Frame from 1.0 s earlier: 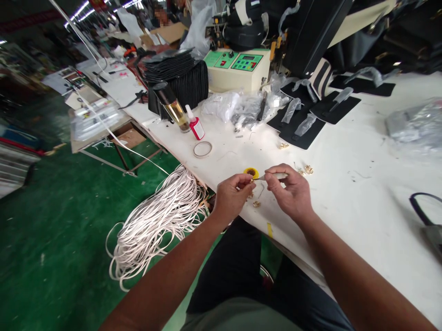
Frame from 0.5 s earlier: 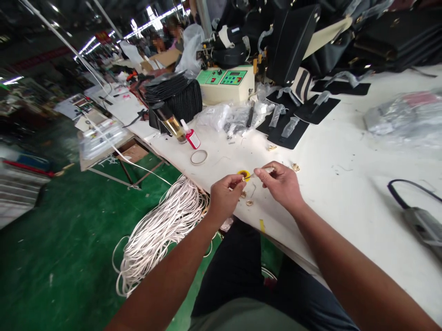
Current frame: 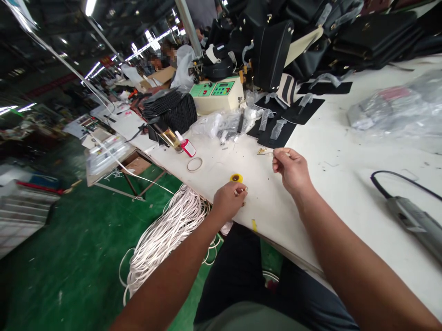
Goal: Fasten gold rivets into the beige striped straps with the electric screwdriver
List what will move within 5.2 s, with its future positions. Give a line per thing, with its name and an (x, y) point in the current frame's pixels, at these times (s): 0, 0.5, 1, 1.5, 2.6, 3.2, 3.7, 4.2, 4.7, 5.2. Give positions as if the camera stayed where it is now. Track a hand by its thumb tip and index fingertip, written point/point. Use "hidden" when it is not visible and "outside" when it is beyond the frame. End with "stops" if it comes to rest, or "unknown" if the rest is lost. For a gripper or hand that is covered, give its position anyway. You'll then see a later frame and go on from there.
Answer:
small pointed metal tool: (275, 153) (295, 141) (293, 141) (248, 175) (245, 179) (248, 170) (244, 169) (244, 170) stops
small gold fitting: (280, 169) (280, 169) (278, 169) (222, 171) (227, 174) (228, 171) (229, 171) (230, 174) stops
left hand: (244, 193)/(246, 190) (272, 174)/(271, 172) (281, 172)/(279, 172) (224, 174)/(224, 169) (230, 178)/(230, 173) (230, 176)/(230, 169) (231, 176)/(230, 168) (232, 177)/(227, 163) (231, 178)/(228, 164) (229, 180)/(226, 166)
right hand: (274, 151)/(275, 154) (302, 138)/(302, 143) (300, 138)/(300, 143) (240, 175)/(245, 175) (239, 180)/(242, 180) (241, 171)/(245, 169) (238, 170)/(242, 168) (237, 170)/(241, 169) (237, 170)/(242, 171) (240, 173)/(242, 172)

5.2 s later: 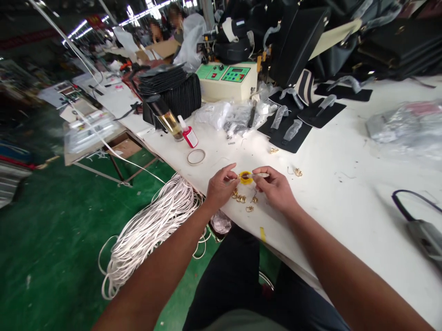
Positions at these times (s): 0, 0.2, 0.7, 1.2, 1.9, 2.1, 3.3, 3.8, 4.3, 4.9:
small pointed metal tool: (260, 175) (270, 170) (307, 152) (340, 143) (277, 166) (262, 179) (258, 180) (262, 171) stops
small gold fitting: (238, 177) (231, 183) (233, 182) (234, 181) (234, 181) (234, 181) hidden hidden hidden hidden
small gold fitting: (298, 174) (298, 174) (298, 173) (298, 173) (230, 163) (224, 171) (240, 171) (234, 167) (241, 170) (243, 172)
left hand: (236, 180)/(235, 164) (229, 182)/(229, 169) (240, 179)/(243, 171) (302, 171)/(296, 171) (233, 166)/(231, 160) (228, 173)/(225, 166) (245, 182)/(245, 167) (236, 171)/(236, 163) (243, 174)/(242, 166) (245, 174)/(244, 167)
right hand: (254, 174)/(254, 173) (267, 167)/(266, 169) (312, 151)/(310, 154) (349, 143)/(346, 147) (276, 165)/(274, 165) (255, 178)/(255, 177) (251, 180)/(250, 179) (255, 170)/(257, 168) stops

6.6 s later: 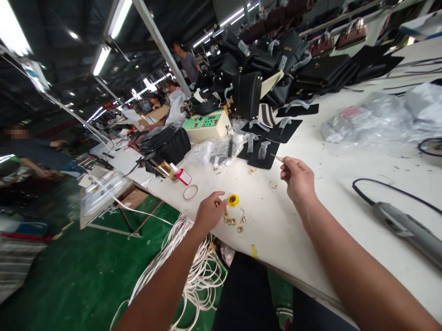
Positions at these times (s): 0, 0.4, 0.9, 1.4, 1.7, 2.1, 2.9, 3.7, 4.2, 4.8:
small pointed metal tool: (282, 160) (289, 157) (281, 157) (250, 189) (249, 192) (243, 198) (241, 201) (242, 193) stops
small gold fitting: (274, 186) (275, 184) (265, 186) (210, 197) (207, 202) (220, 196) (224, 196) (225, 196) (226, 198) (225, 200)
left hand: (229, 201)/(227, 195) (277, 184)/(274, 187) (266, 186)/(266, 189) (210, 196)/(210, 199) (208, 201)/(206, 201) (222, 199)/(220, 193) (226, 198)/(223, 191) (225, 199)/(222, 188) stops
right hand: (285, 158)/(285, 163) (293, 153)/(291, 159) (285, 156)/(284, 162) (243, 188)/(246, 189) (242, 193)/(247, 193) (239, 199)/(240, 197) (236, 202)/(236, 200) (235, 192)/(240, 192) (235, 193)/(240, 192) (233, 197)/(238, 194)

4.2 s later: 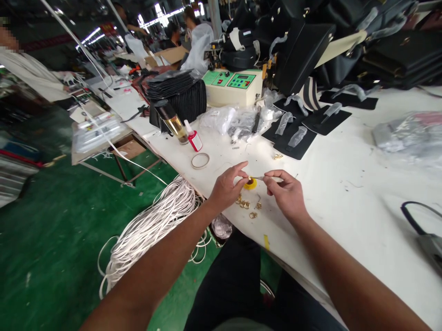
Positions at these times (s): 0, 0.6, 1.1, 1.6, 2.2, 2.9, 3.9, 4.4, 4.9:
small pointed metal tool: (269, 178) (267, 180) (264, 185) (245, 164) (234, 162) stops
black and beige striped bag panel: (296, 141) (296, 141) (296, 141) (296, 141) (296, 141) (296, 141) (308, 137) (360, 260) outside
small gold fitting: (247, 178) (245, 180) (240, 184) (217, 197) (233, 192) (412, 266) (369, 215) (393, 260) outside
left hand: (246, 180)/(247, 163) (243, 181)/(247, 165) (239, 185)/(242, 169) (217, 198)/(212, 184) (231, 198)/(226, 188) outside/(392, 259) (317, 130)/(312, 130) (411, 319)/(363, 278) outside
right hand: (263, 176)/(265, 177) (260, 181)/(260, 177) (258, 188)/(257, 184) (242, 168)/(240, 166) (240, 192)/(240, 188) (422, 280)/(382, 253) (380, 225)/(360, 219) unknown

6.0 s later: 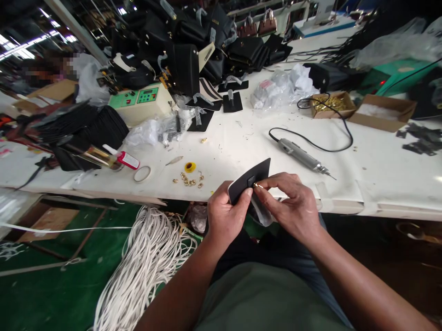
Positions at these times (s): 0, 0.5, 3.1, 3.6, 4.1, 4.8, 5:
black and beige striped bag panel: (251, 188) (254, 190) hidden hidden (267, 218) (264, 217) (263, 217)

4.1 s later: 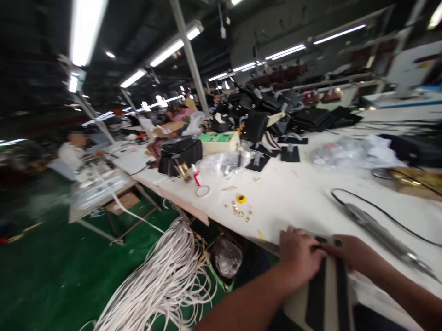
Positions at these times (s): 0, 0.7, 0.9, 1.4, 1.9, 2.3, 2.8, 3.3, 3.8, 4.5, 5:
black and beige striped bag panel: (323, 290) (320, 284) (317, 284) (316, 278) (316, 275) (316, 275) (316, 276) (315, 274) (318, 277) (320, 285) (319, 285)
left hand: (329, 259)/(322, 250) (322, 246)/(321, 239) (320, 243)/(321, 237) (321, 241)/(321, 236) (321, 241)/(320, 234) (321, 241)/(320, 234) (321, 240)/(321, 234) (321, 241)/(321, 235) (323, 242)/(323, 237) (324, 247)/(321, 238) (323, 246)/(319, 238)

